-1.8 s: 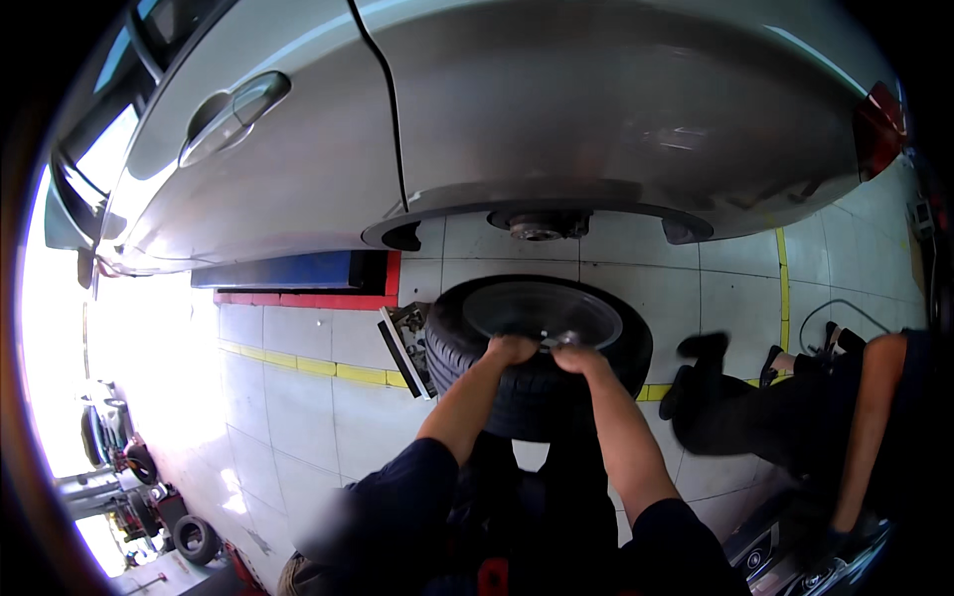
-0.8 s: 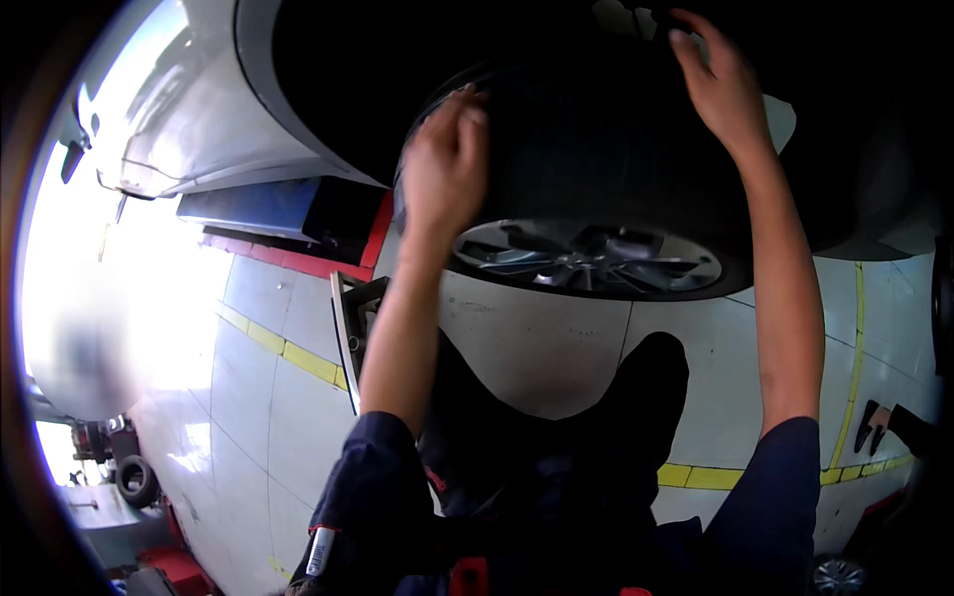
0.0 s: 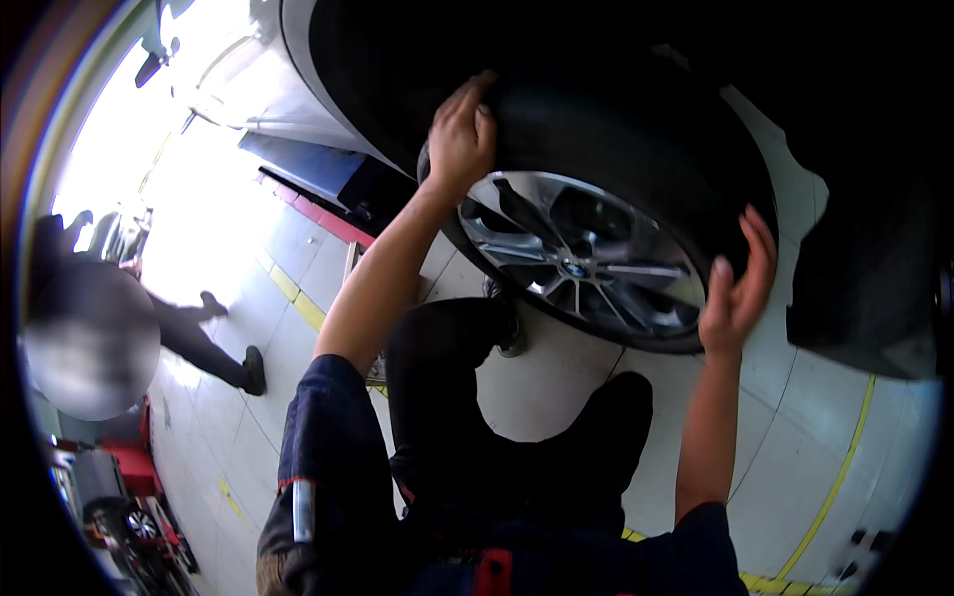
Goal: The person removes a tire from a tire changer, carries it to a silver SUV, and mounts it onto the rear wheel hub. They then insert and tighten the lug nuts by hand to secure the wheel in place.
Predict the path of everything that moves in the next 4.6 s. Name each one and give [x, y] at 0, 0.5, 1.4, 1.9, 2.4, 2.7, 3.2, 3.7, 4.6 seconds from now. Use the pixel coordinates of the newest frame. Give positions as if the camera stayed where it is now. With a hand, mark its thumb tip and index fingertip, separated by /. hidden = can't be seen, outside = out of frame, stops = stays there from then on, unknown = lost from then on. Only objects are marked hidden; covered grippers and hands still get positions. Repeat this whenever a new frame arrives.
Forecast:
BMW alloy wheel with black tire: [593, 216] [563, 215] [588, 232] [582, 221] [591, 223] [588, 224] [588, 220] [591, 223] [605, 220]
left hand: [487, 108]/[493, 80] [502, 100]/[511, 91] [452, 169]/[478, 183] [481, 175]/[485, 184] [485, 161]/[496, 163] [482, 155]/[501, 161] [482, 160]/[488, 174] [479, 155]/[488, 163] [486, 127]/[458, 103]
right hand: [724, 260]/[742, 222] [687, 354]/[685, 318] [720, 278]/[696, 253] [728, 292]/[706, 265] [722, 302]/[705, 274] [721, 300]/[701, 276] [728, 298]/[705, 267] [721, 297]/[698, 266] [646, 327]/[625, 320]

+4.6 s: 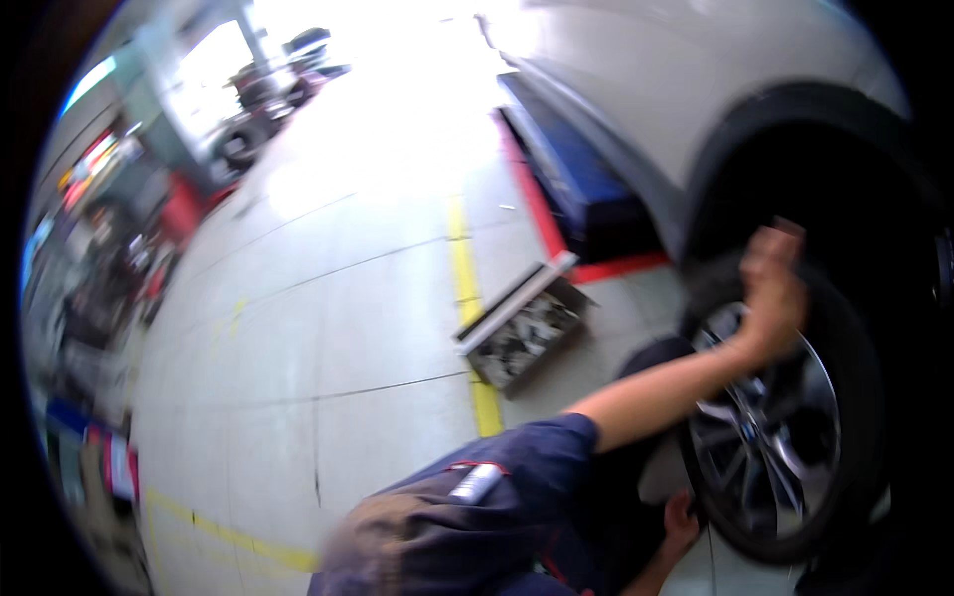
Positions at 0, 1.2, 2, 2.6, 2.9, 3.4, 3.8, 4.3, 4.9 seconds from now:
BMW alloy wheel with black tire: [775, 417] [774, 401] [781, 414] [781, 395] [777, 398] [793, 400] [836, 351] [769, 345] [762, 342]
left hand: [792, 295]/[792, 261] [849, 288]/[854, 256] [882, 354]/[891, 310] [864, 330]/[868, 281] [846, 314]/[850, 266] [844, 331]/[852, 301] [807, 322]/[829, 307] [755, 266]/[758, 242] [757, 262]/[763, 240]
right hand: [710, 509]/[700, 492] [691, 489]/[699, 469] [687, 482]/[693, 467] [688, 476]/[694, 462] [678, 475]/[686, 460] [692, 481]/[697, 466] [777, 524]/[783, 510] [887, 451]/[899, 433] [886, 455]/[900, 437]

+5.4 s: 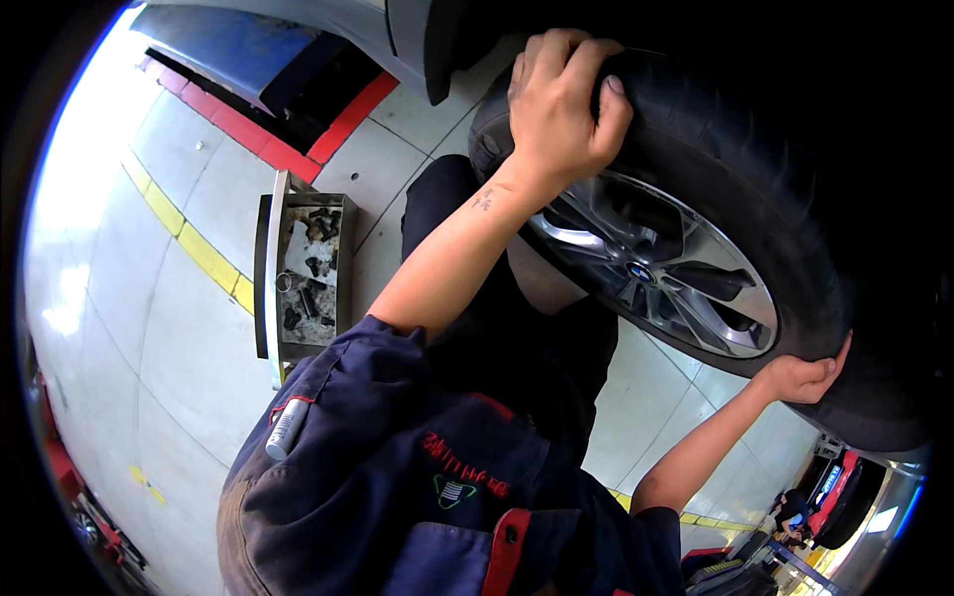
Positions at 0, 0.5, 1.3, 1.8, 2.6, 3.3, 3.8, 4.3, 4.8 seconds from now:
left hand: [612, 87]/[614, 53] [550, 90]/[542, 53] [564, 72]/[567, 45] [578, 82]/[582, 45] [577, 87]/[574, 49] [568, 93]/[561, 53] [538, 94]/[534, 57] [547, 89]/[542, 52] [537, 93]/[533, 56]
right hand: [837, 364]/[848, 329] [833, 371]/[844, 335] [828, 375]/[838, 338] [814, 387]/[829, 358] [819, 379]/[834, 352] [822, 376]/[837, 350] [829, 376]/[845, 345] [829, 371]/[843, 340] [830, 369]/[846, 337]

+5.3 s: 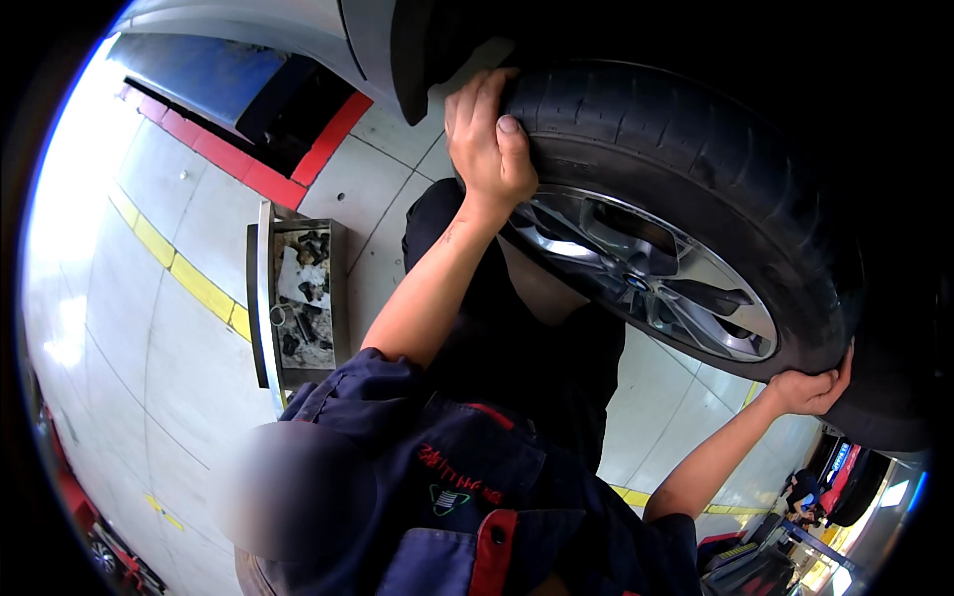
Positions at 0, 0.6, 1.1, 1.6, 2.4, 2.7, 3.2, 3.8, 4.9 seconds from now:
black lug socket: hidden hidden hidden hidden hidden hidden [531, 319] [555, 356] [597, 335]
handful of dark lug bolts: hidden hidden hidden hidden hidden hidden [536, 303] [502, 339] [594, 304]
left hand: [513, 117]/[510, 74] [540, 116]/[526, 69] [338, 337]/[334, 339] [321, 312]/[307, 313] [298, 297]/[296, 309] [341, 296]/[347, 309] [549, 308]/[546, 288] [517, 356]/[528, 331] [601, 300]/[609, 310]
right hand: [834, 375]/[848, 342] [839, 359]/[852, 333] [809, 392]/[832, 415] [787, 390]/[816, 395] [713, 365]/[746, 347] [584, 339]/[586, 324] [521, 344]/[537, 300] [555, 372]/[567, 347] [612, 338]/[589, 339]

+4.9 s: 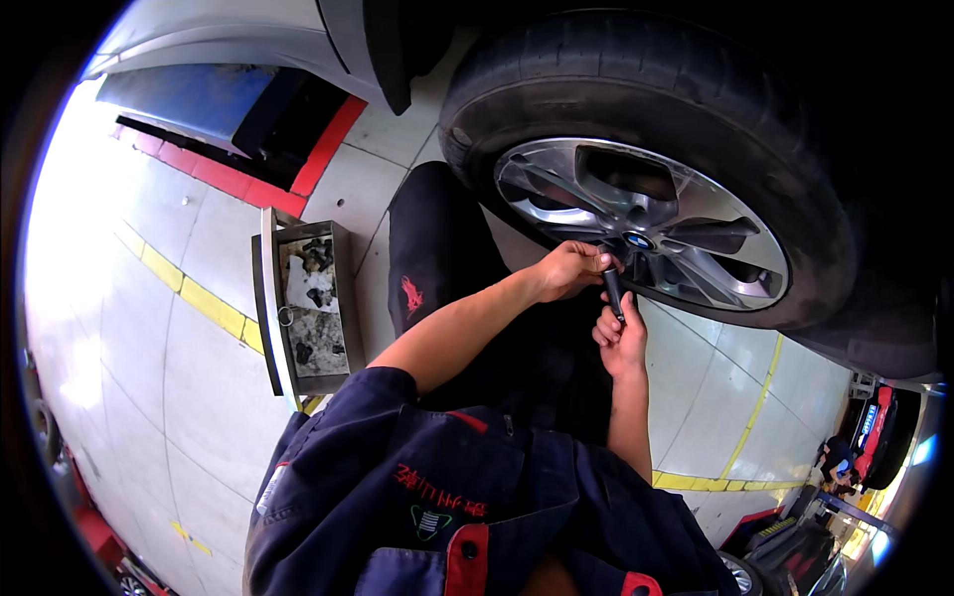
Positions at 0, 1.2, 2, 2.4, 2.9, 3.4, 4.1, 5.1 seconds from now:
black lug socket: [613, 292] [655, 272] [659, 273] [656, 269] stops
left hand: [611, 257]/[620, 267] [575, 317]/[567, 304] [572, 308]/[564, 293] [572, 308]/[566, 294] [573, 309]/[565, 293] [582, 307]/[580, 289] stops
right hand: [628, 294]/[606, 298] [670, 274]/[649, 268] [659, 263]/[655, 262] [663, 263]/[651, 258] [670, 264]/[650, 258] [665, 257]/[652, 254] [665, 255]/[643, 249] [664, 258]/[638, 247]

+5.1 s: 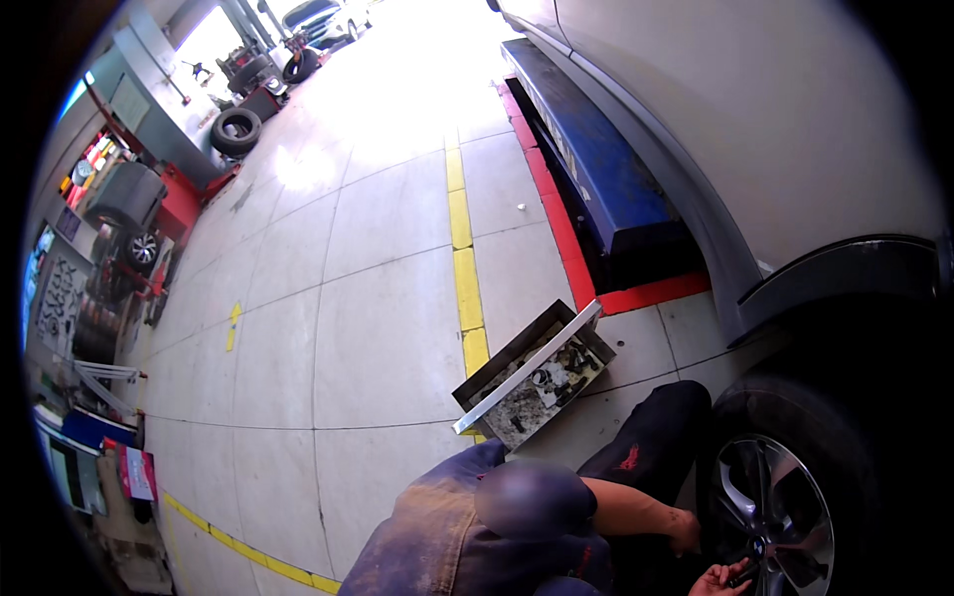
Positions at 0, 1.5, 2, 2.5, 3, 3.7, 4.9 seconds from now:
left hand: [672, 560]/[683, 548] [668, 559]/[679, 546] [673, 562]/[678, 550] [691, 575]/[703, 567] unknown
right hand: [751, 575]/[746, 555] [746, 584]/[740, 572] [746, 588]/[743, 573] [744, 587]/[740, 575] [745, 566]/[741, 572] [739, 569]/[743, 580] [744, 562]/[744, 552]

